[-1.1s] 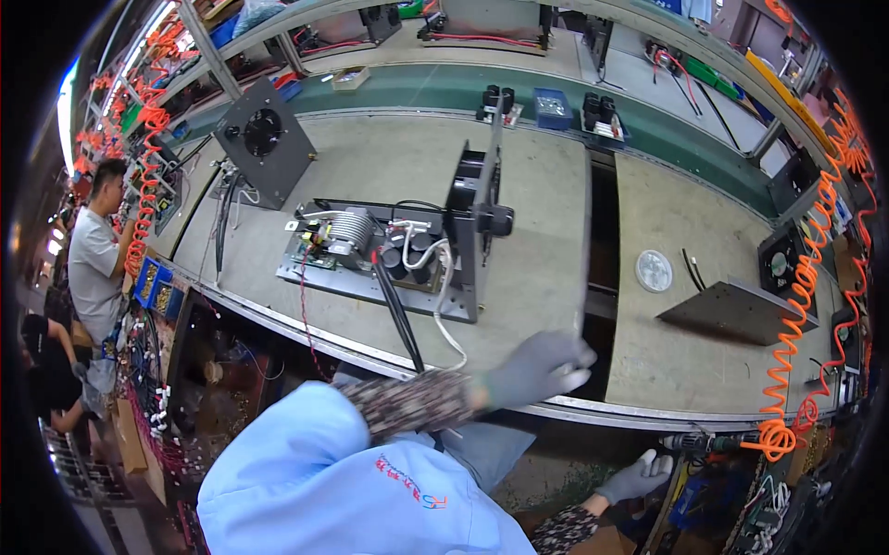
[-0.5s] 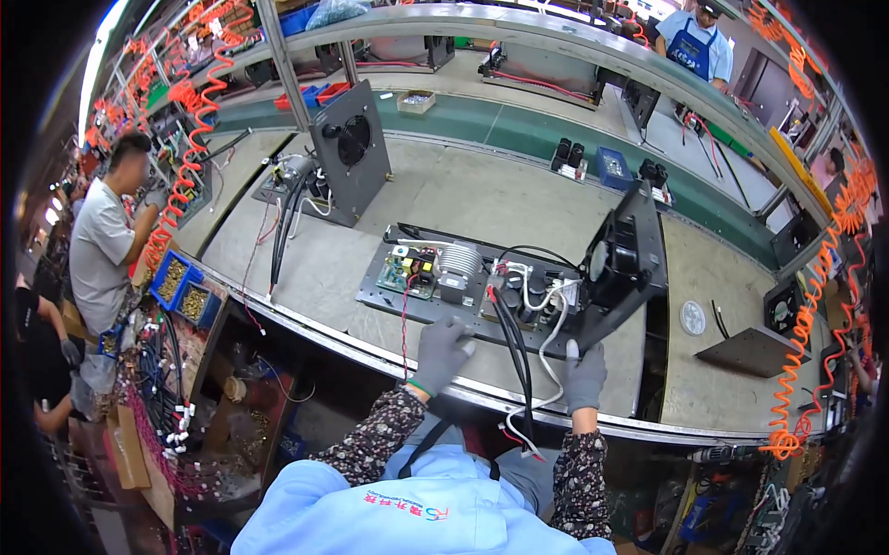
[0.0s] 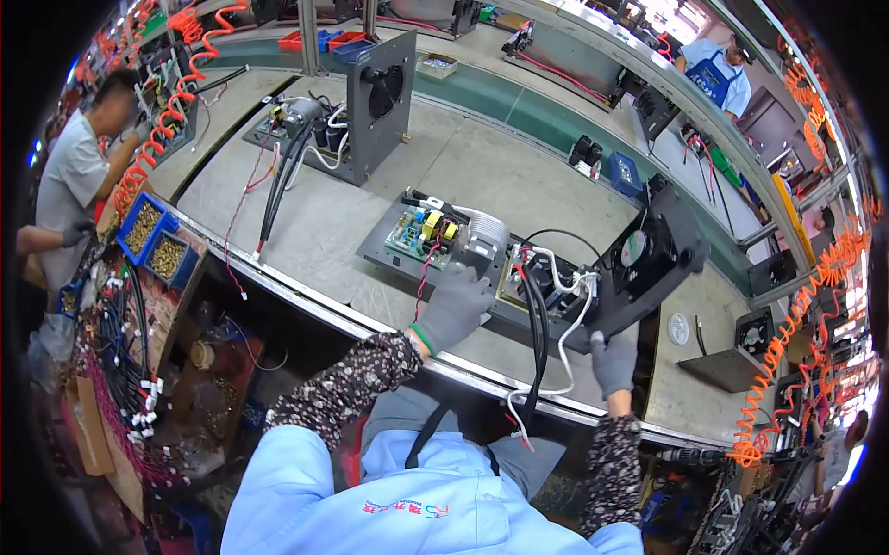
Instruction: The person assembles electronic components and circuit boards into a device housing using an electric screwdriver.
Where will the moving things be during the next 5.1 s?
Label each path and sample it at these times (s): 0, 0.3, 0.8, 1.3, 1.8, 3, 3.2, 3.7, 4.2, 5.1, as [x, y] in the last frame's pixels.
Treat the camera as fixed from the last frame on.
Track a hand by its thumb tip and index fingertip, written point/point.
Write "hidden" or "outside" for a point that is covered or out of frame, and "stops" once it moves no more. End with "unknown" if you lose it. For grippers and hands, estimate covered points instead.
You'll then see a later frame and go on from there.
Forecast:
grey chassis with circuit boards, fan and cables: [521, 277] [540, 234] [535, 210] [535, 220] [545, 229] [538, 226] [526, 218] [575, 225] stops
beige work pallet board: [702, 347] [702, 347] [702, 347] [702, 347] [702, 347] [702, 347] [702, 347] [702, 347] [699, 351] [670, 347]
left hand: [483, 314]/[486, 303] [531, 252]/[523, 240] [542, 195]/[528, 181] [534, 223]/[529, 206] [527, 239]/[528, 226] [492, 249]/[493, 242] [464, 246]/[470, 230] [452, 229]/[451, 217] [622, 390]/[632, 349] [579, 395]/[589, 345]
right hand: [594, 330]/[600, 342] [638, 245]/[644, 251] [628, 205]/[635, 212] [635, 225]/[642, 231] [638, 242]/[644, 248] [582, 275]/[591, 280] [569, 310]/[586, 305] [543, 337]/[567, 330] [580, 392]/[574, 387] [675, 456]/[679, 453]

